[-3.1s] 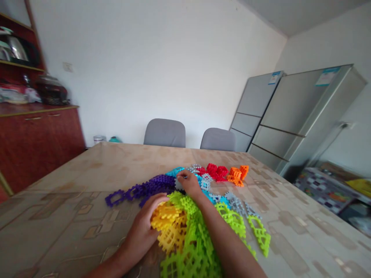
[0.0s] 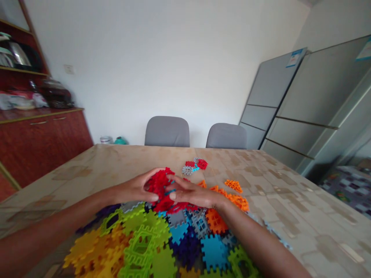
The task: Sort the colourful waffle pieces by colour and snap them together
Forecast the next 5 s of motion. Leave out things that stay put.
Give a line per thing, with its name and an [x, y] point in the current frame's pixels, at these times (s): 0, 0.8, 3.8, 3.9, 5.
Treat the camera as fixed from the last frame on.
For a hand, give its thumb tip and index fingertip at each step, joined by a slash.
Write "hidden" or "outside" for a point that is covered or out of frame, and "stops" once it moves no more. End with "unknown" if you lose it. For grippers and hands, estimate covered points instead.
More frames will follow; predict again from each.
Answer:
pile of colourful waffle pieces: [168, 228] [163, 237] [158, 241] [159, 240] [152, 236]
left hand: [160, 199]/[170, 175] [129, 235]/[132, 199] unknown
right hand: [169, 197]/[164, 183] [200, 237]/[180, 187] [243, 200]/[239, 188] [237, 189]/[236, 183] unknown

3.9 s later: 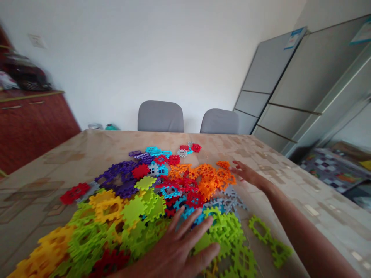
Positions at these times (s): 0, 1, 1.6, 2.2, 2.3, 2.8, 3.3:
pile of colourful waffle pieces: [157, 210] [150, 206] [143, 212] [141, 222] [140, 219] [132, 208] [111, 205]
left hand: outside/[220, 255] [167, 195]/[180, 173] [107, 254]/[123, 227] outside outside/[237, 272] [204, 223]/[219, 197] [174, 182]/[182, 173]

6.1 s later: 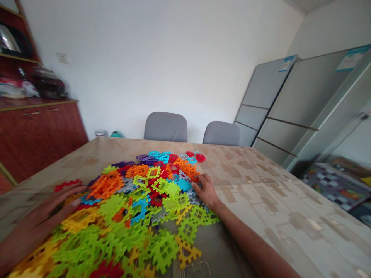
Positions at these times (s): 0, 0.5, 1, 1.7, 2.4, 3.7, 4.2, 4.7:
pile of colourful waffle pieces: [133, 212] [133, 212] [140, 206] [154, 202] [155, 202] [139, 219] [134, 211] [136, 211]
left hand: [74, 205]/[86, 185] [72, 205]/[86, 189] [84, 174]/[91, 165] [159, 156]/[160, 152] [169, 165]/[172, 162] [88, 181]/[94, 164] [97, 174]/[108, 171] [122, 162]/[121, 161]
right hand: [191, 183]/[193, 179] [170, 198]/[165, 192] [193, 156]/[194, 153] unknown

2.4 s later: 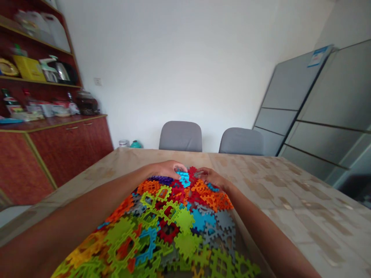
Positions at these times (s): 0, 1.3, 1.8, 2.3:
pile of colourful waffle pieces: [168, 224] [149, 248] [146, 234] [148, 233]
left hand: [184, 180]/[187, 176] [99, 201]/[108, 180] [110, 191]/[122, 185] [136, 176]/[135, 174]
right hand: [194, 177]/[194, 174] [197, 178]/[197, 173] [175, 179]/[176, 176] [157, 175]/[157, 171]

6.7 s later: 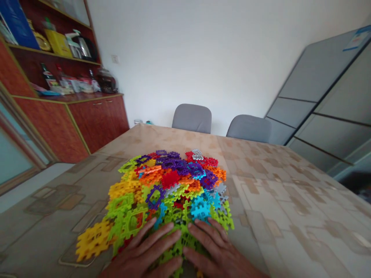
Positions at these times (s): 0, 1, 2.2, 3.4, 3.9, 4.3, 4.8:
solid red square waffle piece: [170, 179] [170, 179] [162, 179] outside hidden hidden hidden
right hand: [197, 268]/[183, 252] [220, 196]/[218, 183] [196, 218]/[197, 190] [191, 255]/[191, 232] [198, 237]/[195, 226] [210, 153]/[210, 150] [199, 154]/[198, 153]

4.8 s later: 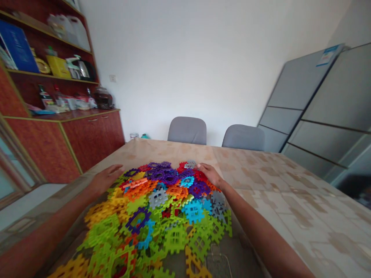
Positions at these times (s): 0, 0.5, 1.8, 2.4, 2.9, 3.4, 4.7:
pile of colourful waffle pieces: [159, 212] [158, 213] [162, 210] [155, 220] [154, 221] [163, 225] [163, 225]
red square waffle piece with window: hidden hidden [163, 184] [163, 184] [163, 184] [165, 184] [171, 257]
left hand: [129, 165]/[127, 167] [133, 169]/[133, 171] [167, 167]/[172, 166] [107, 208]/[116, 193] [128, 194]/[134, 186] [171, 185]/[168, 174] outside/[183, 235]
right hand: [194, 168]/[194, 166] [192, 164]/[192, 161] [174, 169]/[173, 169] [200, 203]/[200, 184] [204, 198]/[197, 193] outside outside

